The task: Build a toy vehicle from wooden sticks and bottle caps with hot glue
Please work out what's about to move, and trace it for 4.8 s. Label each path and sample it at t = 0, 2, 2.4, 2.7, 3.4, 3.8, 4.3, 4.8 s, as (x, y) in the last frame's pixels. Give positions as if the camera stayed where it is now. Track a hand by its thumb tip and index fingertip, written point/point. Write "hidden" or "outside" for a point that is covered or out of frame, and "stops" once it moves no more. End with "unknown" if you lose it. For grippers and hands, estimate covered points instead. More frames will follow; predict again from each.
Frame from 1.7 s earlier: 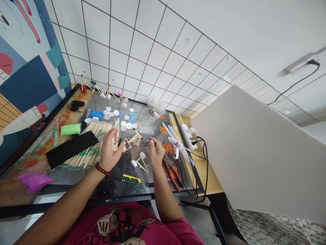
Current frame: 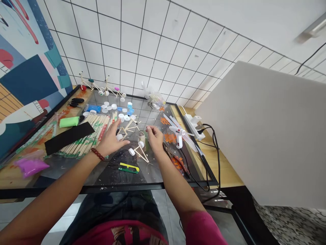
right hand: (148, 127)/(146, 129) (142, 132)/(142, 128) (137, 129)/(138, 124) (131, 129)/(134, 122) (130, 131)/(135, 123) (127, 135)/(126, 135) (132, 129)/(131, 131) (132, 128)/(131, 129)

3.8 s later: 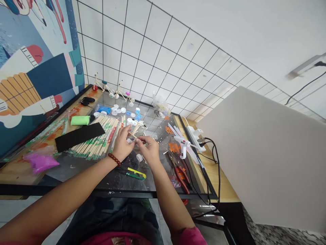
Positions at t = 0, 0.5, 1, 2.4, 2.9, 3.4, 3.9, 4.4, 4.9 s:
left hand: (133, 140)/(132, 126) (136, 144)/(135, 126) (137, 143)/(136, 129) (136, 144)/(135, 132) unknown
right hand: (137, 140)/(136, 140) (142, 135)/(140, 136) (143, 134)/(140, 135) (144, 139)/(144, 131) (143, 139)/(142, 133) (143, 138)/(142, 132) (145, 136)/(143, 133) (145, 137)/(141, 133) (143, 139)/(141, 134)

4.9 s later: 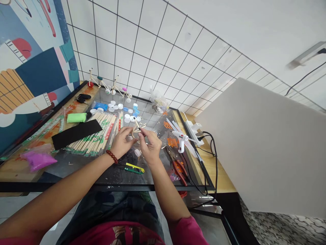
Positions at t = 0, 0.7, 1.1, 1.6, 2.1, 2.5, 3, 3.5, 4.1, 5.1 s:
left hand: (137, 137)/(137, 130) (135, 139)/(135, 130) (135, 140)/(134, 126) (136, 141)/(134, 126) (133, 138)/(130, 125) (132, 138)/(130, 126) (132, 139)/(128, 127) (132, 139)/(128, 127) (129, 137)/(129, 130) (128, 132)/(131, 129)
right hand: (140, 134)/(138, 129) (140, 133)/(142, 127) (143, 132)/(144, 127) (147, 133)/(148, 125) (151, 133)/(151, 126) (151, 132)/(152, 126) (162, 150)/(174, 138) unknown

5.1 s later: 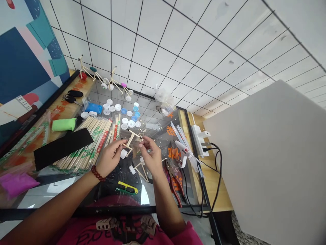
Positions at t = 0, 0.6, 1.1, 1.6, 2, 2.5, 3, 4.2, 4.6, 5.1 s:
wooden stick frame with one white bottle cap wheel: (129, 143) (128, 142) (128, 143) (126, 142) (130, 146) (131, 145) (133, 139) (124, 138) stops
left hand: (122, 146)/(127, 141) (125, 149)/(127, 139) (130, 153)/(127, 137) (126, 151)/(125, 138) (123, 154)/(129, 142) (124, 152)/(131, 139) (129, 149)/(130, 134) (128, 146)/(122, 131) (131, 147)/(124, 132) (132, 146)/(124, 131)
right hand: (141, 145)/(141, 137) (138, 140)/(138, 130) (138, 139)/(138, 129) (152, 146)/(152, 140) (152, 147)/(151, 142) (153, 147)/(153, 143) (147, 150)/(147, 140) (166, 154)/(164, 152) (186, 154)/(189, 154) (184, 152)/(186, 157)

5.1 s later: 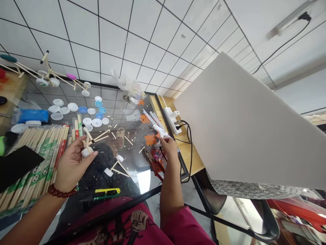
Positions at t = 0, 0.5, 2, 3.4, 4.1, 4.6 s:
white hot glue gun: (161, 133) (168, 126) (139, 134) stops
left hand: (99, 151)/(86, 136) (98, 150)/(88, 135) (98, 143)/(94, 134) (94, 143)/(99, 138) stops
right hand: (159, 137)/(163, 141) (164, 134)/(165, 136) (140, 141)/(138, 136) (143, 142)/(139, 140) stops

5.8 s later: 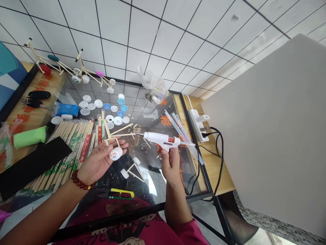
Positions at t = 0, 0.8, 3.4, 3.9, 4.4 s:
left hand: (115, 144)/(118, 140) (114, 145)/(118, 139) (119, 148)/(117, 135) (118, 149)/(117, 134) (120, 151)/(116, 134)

